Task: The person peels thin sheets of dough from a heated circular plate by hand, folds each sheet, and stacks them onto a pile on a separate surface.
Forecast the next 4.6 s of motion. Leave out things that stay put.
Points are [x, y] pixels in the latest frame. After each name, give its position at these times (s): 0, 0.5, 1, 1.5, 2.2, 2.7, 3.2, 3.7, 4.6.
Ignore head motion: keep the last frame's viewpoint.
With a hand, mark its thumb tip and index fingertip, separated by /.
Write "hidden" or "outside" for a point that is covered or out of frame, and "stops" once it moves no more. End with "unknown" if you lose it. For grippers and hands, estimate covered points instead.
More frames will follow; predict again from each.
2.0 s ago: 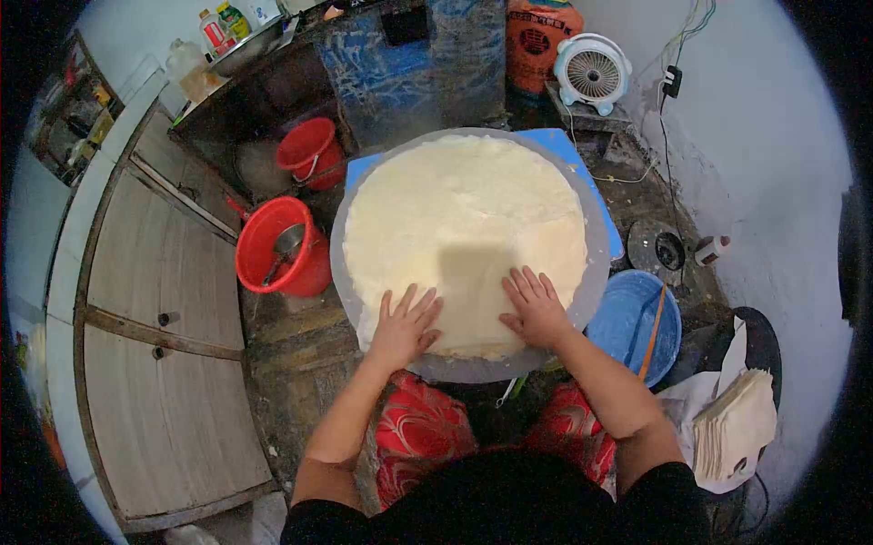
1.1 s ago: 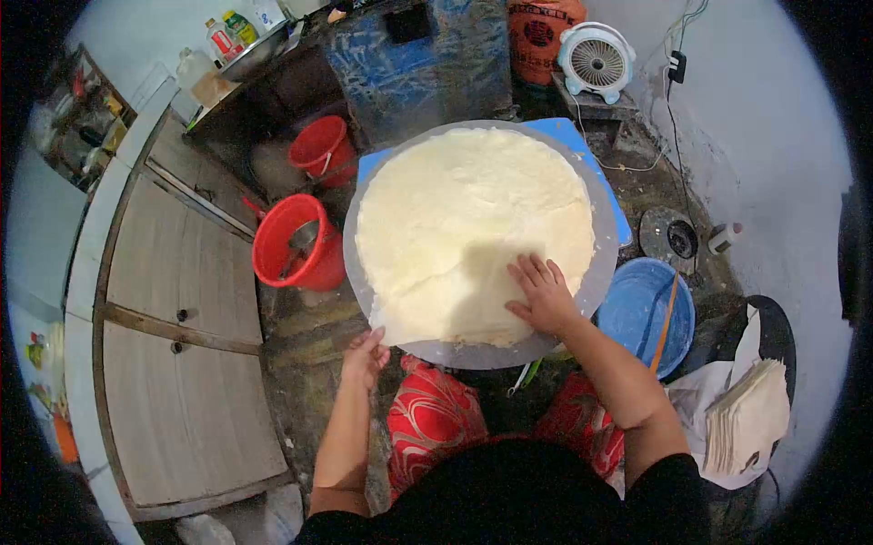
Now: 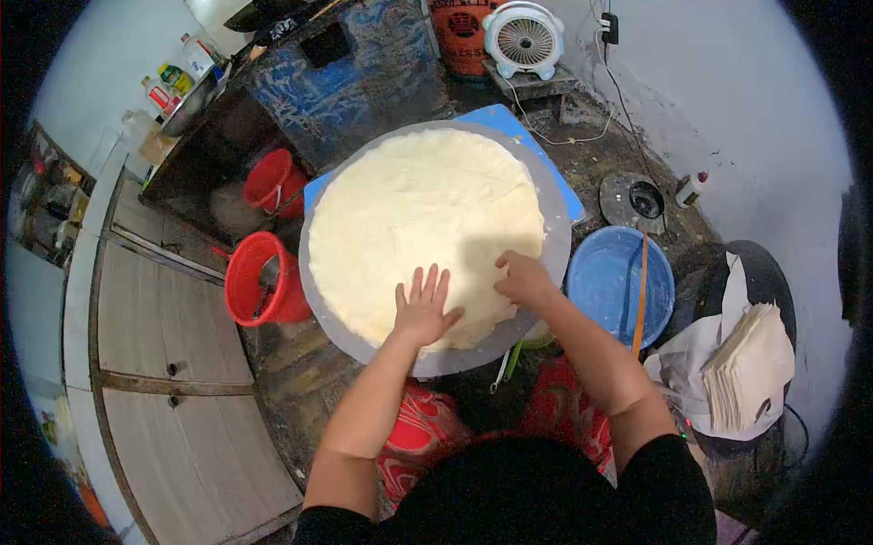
thin pale dough sheet: [447, 266] [459, 257] [659, 288] [764, 357] [765, 356] [765, 356] [773, 363] [772, 362] [761, 357]
left hand: [464, 311]/[447, 273] [452, 306]/[438, 261] [427, 309]/[417, 271] [422, 311]/[421, 277] [436, 315]/[439, 286] [439, 321]/[443, 300] [442, 322]/[448, 301] [446, 323]/[449, 306] [451, 330]/[454, 310]
right hand: [499, 283]/[507, 265] [485, 277]/[496, 262] [684, 265]/[678, 238] [767, 396]/[773, 388] [780, 371]/[774, 377] [773, 388]/[769, 387] [752, 383]/[753, 378] [743, 385]/[747, 378] [765, 362]/[777, 352]

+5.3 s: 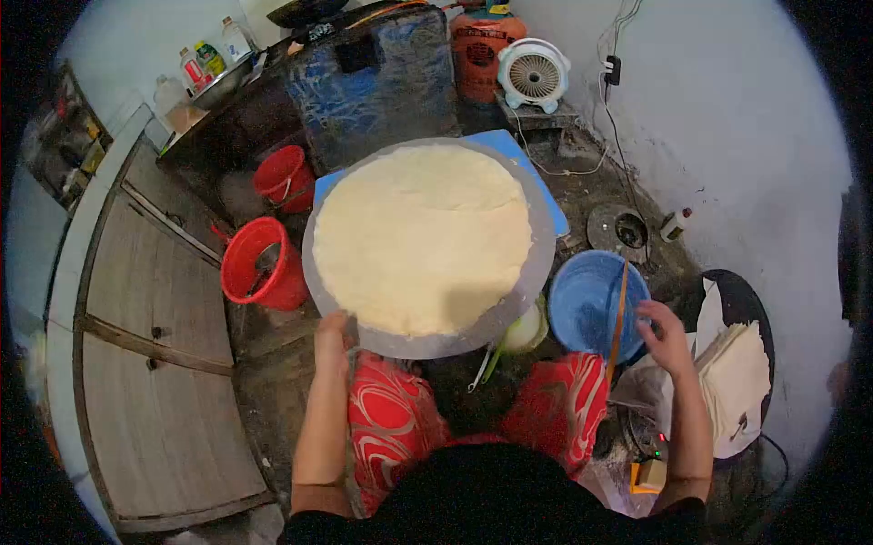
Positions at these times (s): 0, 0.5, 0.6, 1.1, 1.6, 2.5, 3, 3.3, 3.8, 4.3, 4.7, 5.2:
thin pale dough sheet: [423, 243] [404, 237] [398, 235] [375, 214] [388, 311] [358, 135] [413, 297] [408, 261] [405, 261] [411, 261] [404, 251] [394, 248]
left hand: [346, 315]/[346, 310] [407, 365]/[401, 341] [409, 361]/[403, 340] [358, 311]/[373, 307] [309, 303]/[324, 293] [225, 150]/[233, 139] [331, 365]/[332, 360] [310, 286]/[312, 278] [336, 329]/[330, 300] [325, 318]/[317, 309] [308, 306]/[308, 302] [250, 227]/[255, 224]
right hand: [643, 326]/[643, 312] [462, 225]/[461, 216] [453, 210]/[452, 203] [429, 222]/[425, 220] [516, 356]/[493, 346] [557, 46]/[551, 39] [561, 324]/[555, 315] [531, 233]/[529, 233] [504, 291]/[524, 253] [500, 278]/[515, 272] [519, 249]/[522, 250] [569, 152]/[564, 155]

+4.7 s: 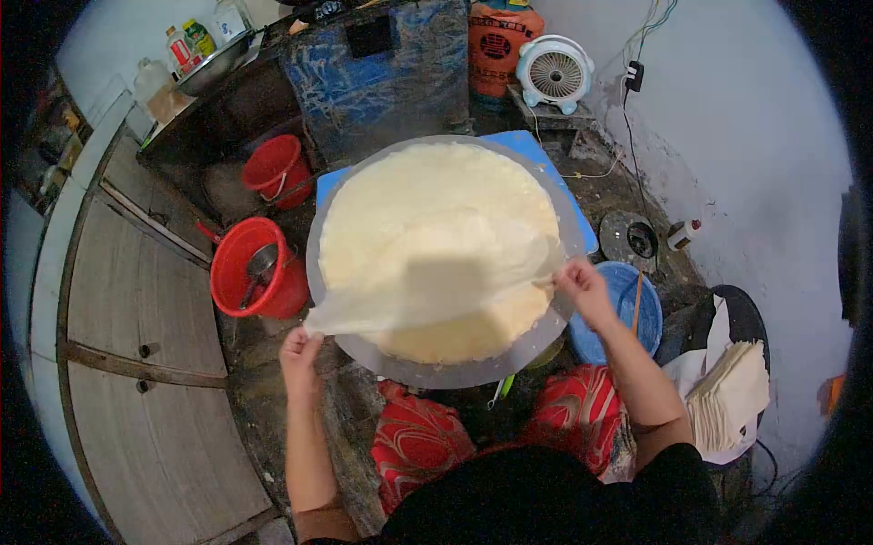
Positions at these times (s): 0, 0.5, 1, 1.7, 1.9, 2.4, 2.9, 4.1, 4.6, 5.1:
thin pale dough sheet: [439, 277] [448, 290] [447, 213] [443, 279] [442, 273] [357, 213] [437, 241] [440, 279] [397, 289] [415, 297]
left hand: [323, 336]/[321, 331] [251, 250]/[258, 246] [278, 263]/[281, 252] [336, 312]/[334, 313] [354, 278]/[347, 271] [383, 299]/[316, 282] [303, 308]/[308, 299] [461, 337]/[446, 291] [493, 365]/[494, 337] [455, 361]/[439, 324]
right hand: [560, 274]/[562, 274] [628, 178]/[623, 181] [620, 181]/[616, 177] [451, 322]/[448, 298] [381, 303]/[392, 279] [479, 106]/[452, 102] [564, 132]/[544, 128] [551, 250]/[537, 255] [429, 324]/[425, 291] [445, 258]/[438, 241]

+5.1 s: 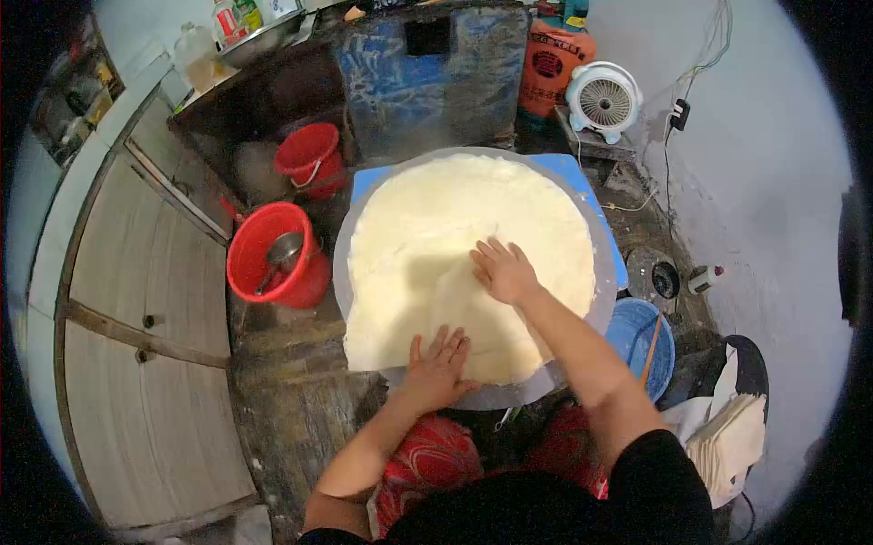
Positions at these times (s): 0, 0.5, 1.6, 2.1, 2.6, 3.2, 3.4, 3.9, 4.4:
thin pale dough sheet: [443, 311] [424, 309] [472, 297] [597, 343] [789, 410] [739, 437] stops
left hand: [477, 382]/[466, 342] [360, 360]/[358, 360] [466, 324]/[455, 290] [465, 379]/[462, 354] [497, 404]/[495, 383] [490, 410]/[499, 392] [471, 405]/[478, 387] [371, 364]/[381, 356] [372, 353]/[389, 348]
right hand: [481, 276]/[475, 257] [479, 327]/[474, 297] [504, 304]/[527, 280] [635, 350]/[630, 315] [785, 447]/[794, 430] [720, 477]/[723, 480] [731, 481]/[741, 484] [698, 413]/[702, 403] [442, 370]/[441, 350]

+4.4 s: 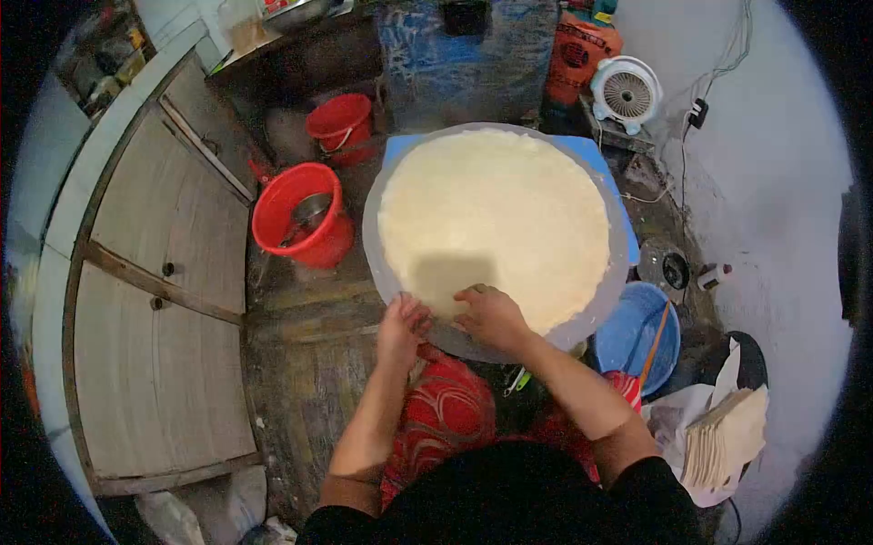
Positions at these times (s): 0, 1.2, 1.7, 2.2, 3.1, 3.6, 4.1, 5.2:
thin pale dough sheet: [491, 234] [493, 235] [496, 234] [563, 216] [645, 196] [543, 96] [503, 301] [505, 236]
left hand: [397, 298]/[413, 297] [447, 320]/[439, 299] [435, 267]/[411, 244] [434, 267]/[406, 242] [612, 285]/[600, 212] [435, 102]/[443, 83] [423, 369]/[436, 359] [427, 239]/[429, 225]
right hand: [463, 318]/[463, 299] [476, 257]/[481, 255] [441, 249]/[451, 239] [629, 174]/[614, 181] [738, 34]/[713, 19] [722, 71]/[697, 55] [643, 318]/[632, 321] [437, 253]/[445, 225]

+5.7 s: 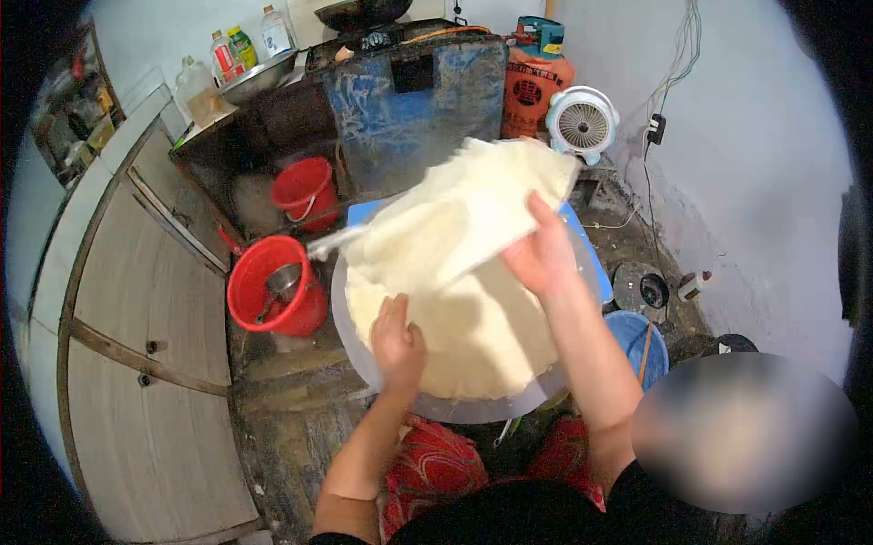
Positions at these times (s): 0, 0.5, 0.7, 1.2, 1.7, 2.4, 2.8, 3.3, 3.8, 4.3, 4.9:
thin pale dough sheet: [457, 218] [482, 312] [483, 314] [451, 317] [453, 321] [493, 292] [492, 300] [486, 305] [484, 294] [478, 324] [474, 315]
left hand: [417, 325]/[402, 297] [426, 382]/[429, 364] [503, 387]/[492, 346] [492, 406]/[494, 389] [382, 370]/[358, 368] [502, 324]/[492, 312] [498, 349]/[502, 309] [478, 364]/[479, 328] [490, 339]/[480, 309] [471, 268]/[477, 265] [405, 212]/[403, 208]
right hand: [536, 193]/[502, 187] [590, 324]/[582, 324] [583, 315]/[582, 314] [489, 359]/[491, 342] [499, 348]/[496, 320] [522, 307]/[512, 320] [509, 333]/[511, 319] [516, 332]/[520, 318] [503, 339]/[501, 314] [473, 299]/[485, 267] [474, 300]/[486, 271]

